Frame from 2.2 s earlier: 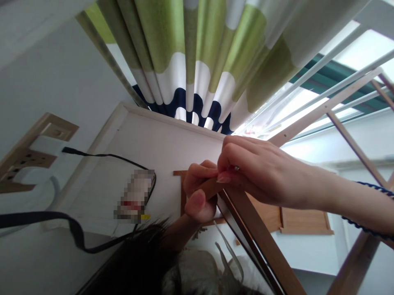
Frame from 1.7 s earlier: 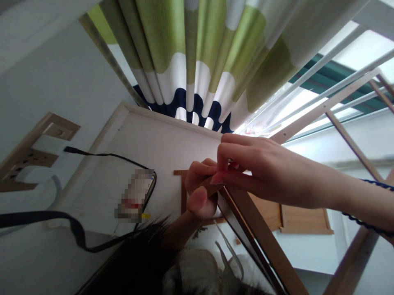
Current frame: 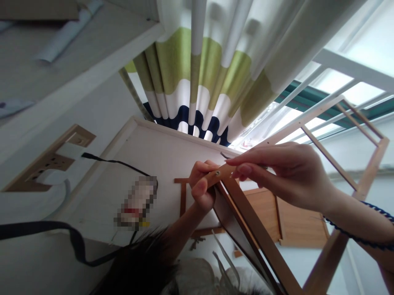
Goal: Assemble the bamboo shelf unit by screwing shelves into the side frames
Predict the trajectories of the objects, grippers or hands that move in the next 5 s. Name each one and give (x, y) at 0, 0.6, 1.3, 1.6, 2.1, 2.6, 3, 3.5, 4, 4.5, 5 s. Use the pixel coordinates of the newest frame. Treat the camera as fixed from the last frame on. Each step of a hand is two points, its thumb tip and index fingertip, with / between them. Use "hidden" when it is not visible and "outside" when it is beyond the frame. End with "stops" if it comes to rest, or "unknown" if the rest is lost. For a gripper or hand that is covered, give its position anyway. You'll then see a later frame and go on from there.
bamboo side frame with attached shelf: (255, 213) (259, 219) (260, 218) (260, 221) (261, 242) (257, 228) (255, 220) (252, 218) (253, 218) (254, 217) (255, 221)
metal hex key: (227, 157) (226, 172) (228, 174) (226, 172) (226, 177) (212, 166) (202, 158) (217, 169) (223, 165) (221, 170) hidden
right hand: (244, 174)/(233, 167) (243, 179)/(229, 172) (243, 185)/(236, 180) (245, 188)/(231, 182) (240, 210)/(235, 201) (216, 187)/(220, 190) (210, 163)/(189, 150) (204, 163)/(207, 168) (229, 166)/(225, 166) (228, 169)/(228, 169) (225, 180)/(221, 184)

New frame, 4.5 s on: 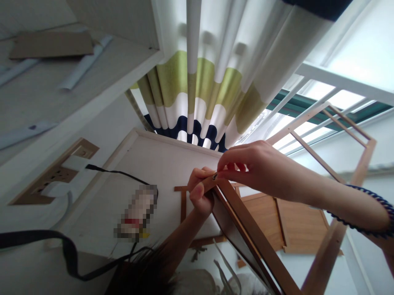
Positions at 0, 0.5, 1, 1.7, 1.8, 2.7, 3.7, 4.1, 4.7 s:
metal hex key: (216, 175) hidden hidden (201, 167) (207, 164) hidden (232, 194) (229, 192) (198, 170)
right hand: (222, 173)/(222, 173) (219, 183)/(216, 188) (234, 184)/(224, 193) (214, 177)/(204, 170) (212, 177)/(198, 165) (222, 174)/(216, 179) (218, 180)/(217, 180) (229, 179)/(215, 187) (216, 175)/(208, 173)

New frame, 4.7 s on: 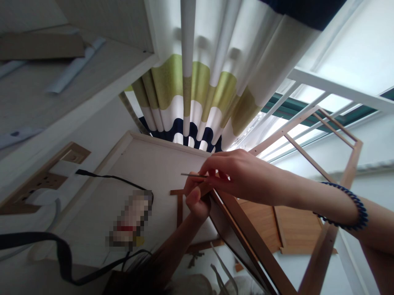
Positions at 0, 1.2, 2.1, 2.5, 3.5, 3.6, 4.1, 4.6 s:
metal hex key: (193, 175) hidden (198, 170) (206, 164) (211, 205) (209, 203) (198, 169) (215, 176)
left hand: (196, 190)/(204, 185) (195, 190)/(207, 180) (196, 191)/(196, 180) (197, 191)/(197, 184) stops
right hand: (212, 180)/(204, 177) (219, 195)/(213, 201) (204, 179)/(191, 174) (212, 176)/(203, 184) (217, 188)/(208, 194) (219, 190)/(207, 197) (205, 178)/(191, 166) (226, 173)/(219, 177)

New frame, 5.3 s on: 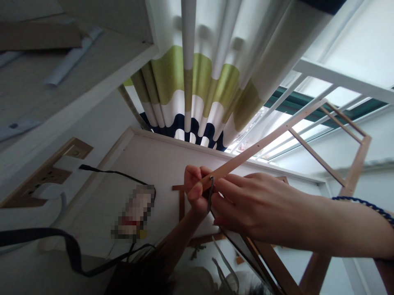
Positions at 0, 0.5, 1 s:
metal hex key: (211, 193) (185, 175) (217, 167)
right hand: (223, 207)/(216, 200) (197, 180)/(186, 168) (225, 164)/(221, 164)

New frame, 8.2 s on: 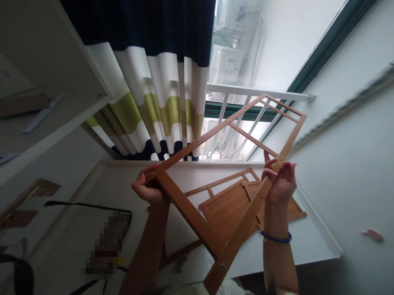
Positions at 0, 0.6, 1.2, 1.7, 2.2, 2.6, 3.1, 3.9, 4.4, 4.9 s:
bamboo side frame with attached shelf: (212, 197) (226, 199) (226, 197) (217, 227) (211, 210) (207, 207) (206, 212) stops
metal hex key: hidden hidden (244, 275) hidden hidden hidden (199, 279) (189, 260) (190, 278) (190, 278)
bunch of metal screws: (180, 264) (180, 264) (180, 264) (180, 264) (180, 264) (180, 264) (183, 266) (182, 249) stops
bamboo side frame: (165, 242) (165, 242) (165, 242) (165, 242) (165, 242) (165, 242) (165, 242) (164, 218) stops

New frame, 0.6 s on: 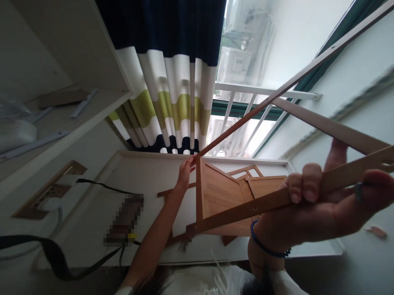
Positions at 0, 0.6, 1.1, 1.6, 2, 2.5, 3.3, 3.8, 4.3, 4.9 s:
bamboo side frame with attached shelf: (228, 180) (228, 183) (219, 211) (214, 198) stops
metal hex key: (359, 193) (236, 204) hidden hidden hidden (201, 255) (192, 239) (194, 250) stops
bunch of metal screws: (184, 244) (184, 244) (184, 244) (184, 244) (184, 244) (187, 245) (187, 231) stops
bamboo side frame: (171, 229) (171, 229) (171, 229) (171, 229) (171, 229) (171, 229) (171, 203) stops
right hand: (383, 193)/(364, 173) (226, 184)/(224, 178) (190, 214)/(186, 200) (197, 219)/(191, 215) (223, 245)/(217, 240) (198, 254)/(201, 245) (189, 240)/(191, 226) (207, 229)/(202, 223) (226, 212)/(222, 204) (247, 203)/(246, 206)

